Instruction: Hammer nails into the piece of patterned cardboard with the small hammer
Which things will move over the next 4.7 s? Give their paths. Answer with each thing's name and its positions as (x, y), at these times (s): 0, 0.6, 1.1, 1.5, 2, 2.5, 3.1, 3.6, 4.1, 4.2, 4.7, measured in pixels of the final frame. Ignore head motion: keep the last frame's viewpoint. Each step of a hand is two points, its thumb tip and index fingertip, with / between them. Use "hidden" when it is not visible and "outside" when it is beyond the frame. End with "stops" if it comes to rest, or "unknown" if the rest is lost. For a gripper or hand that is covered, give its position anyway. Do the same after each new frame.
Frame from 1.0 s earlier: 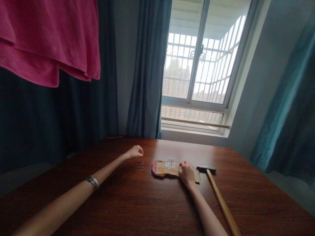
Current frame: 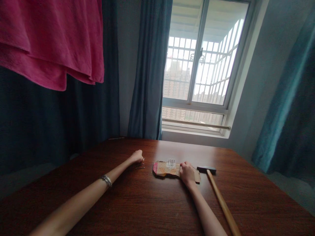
small hammer with wooden handle: (217, 193) (217, 193) (217, 193) (217, 193) (217, 193) (217, 193) (217, 193) (218, 192) (211, 179) (210, 176) (191, 175)
metal nail: (143, 161) (168, 157) (174, 159) (175, 160) (174, 161) stops
left hand: (142, 161)/(141, 161) (167, 159)/(167, 160) (172, 158)/(172, 158) (174, 159)/(173, 153) (175, 162)/(174, 156) (175, 163)/(174, 162) (175, 163)/(174, 164) stops
right hand: (183, 167)/(181, 167) (177, 161)/(174, 159) (178, 158)/(176, 158) (176, 159)/(175, 160) (176, 161)/(175, 161) (176, 161)/(174, 162) (180, 161)/(179, 159) (225, 213)/(228, 210) unknown

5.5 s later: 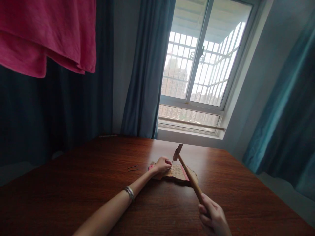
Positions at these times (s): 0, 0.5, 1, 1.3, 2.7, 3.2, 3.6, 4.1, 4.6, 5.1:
small hammer with wooden handle: (190, 179) (190, 178) (190, 179) (189, 177) hidden hidden hidden (213, 194) stops
left hand: (171, 166)/(171, 166) (171, 166)/(171, 167) (171, 166)/(171, 166) (170, 166)/(171, 166) (170, 166)/(171, 166) (170, 166)/(171, 166) (170, 167)/(171, 167) (170, 166)/(171, 166) (168, 162)/(169, 158) (136, 163)/(136, 164)

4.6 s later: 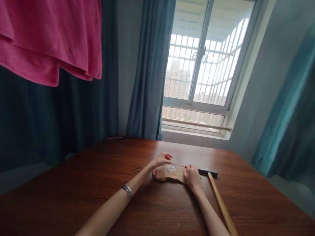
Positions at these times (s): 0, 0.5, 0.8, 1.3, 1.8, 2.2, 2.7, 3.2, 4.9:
metal nail: (138, 167) (138, 167) (140, 167) (147, 162) (166, 168) (168, 168) (182, 161) (178, 165) (177, 166)
left hand: (172, 164)/(173, 159) (141, 164)/(141, 165) (140, 168)/(139, 168) (147, 162)/(146, 164) (166, 171)/(163, 173) (169, 169)/(166, 171) (170, 155)/(170, 157) (171, 155)/(173, 158) (177, 165)/(177, 164)
right hand: (186, 169)/(185, 169) (186, 169)/(185, 170) (186, 169)/(185, 170) (187, 168)/(185, 166) (171, 171)/(167, 170) (173, 170)/(169, 170) (182, 163)/(181, 162) (179, 165)/(177, 165) (219, 193)/(221, 188)

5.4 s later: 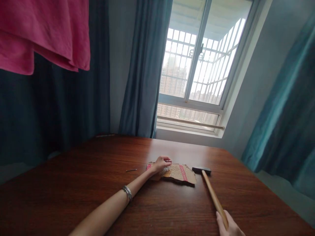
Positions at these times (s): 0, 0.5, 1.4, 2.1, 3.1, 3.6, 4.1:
left hand: (171, 164)/(172, 163) (171, 164)/(172, 163) (171, 164)/(171, 164) (171, 165)/(171, 164) (170, 165)/(171, 164) (171, 165)/(172, 165) (169, 156)/(170, 157)

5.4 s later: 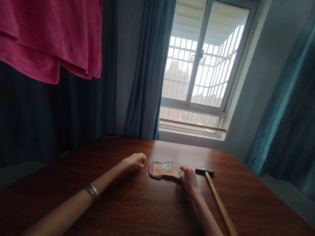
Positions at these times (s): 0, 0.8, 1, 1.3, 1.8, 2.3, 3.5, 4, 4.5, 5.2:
small hammer with wooden handle: (215, 194) (215, 194) (215, 194) (215, 194) (215, 194) (215, 194) (215, 194) (214, 190) (214, 185) (191, 177)
metal nail: (144, 164) (168, 171) (170, 169) (178, 162) (175, 163) stops
left hand: (142, 165)/(143, 165) (164, 173)/(167, 172) (165, 172)/(169, 167) (166, 157)/(167, 153) (167, 152)/(169, 154) (174, 159)/(174, 158) (174, 163)/(175, 163) stops
right hand: (182, 170)/(180, 170) (170, 168)/(167, 170) (173, 165)/(171, 166) (178, 159)/(178, 160) (175, 162)/(174, 162) (175, 164)/(173, 163) (181, 164)/(180, 162) unknown

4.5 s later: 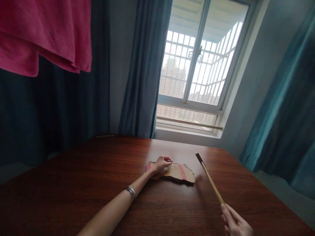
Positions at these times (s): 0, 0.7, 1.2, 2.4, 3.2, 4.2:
small hammer with wooden handle: (213, 185) (190, 178) (189, 178) (190, 178) (189, 177) (208, 184)
left hand: (172, 163)/(173, 163) (171, 163)/(172, 163) (171, 164)/(172, 164) (171, 165)/(172, 163) (170, 165)/(171, 164) (163, 151)/(165, 152)
right hand: (220, 205)/(219, 207) (202, 194)/(202, 208) (202, 193)/(202, 209) (202, 193)/(203, 208) (202, 192)/(201, 205) (212, 202)/(215, 196)

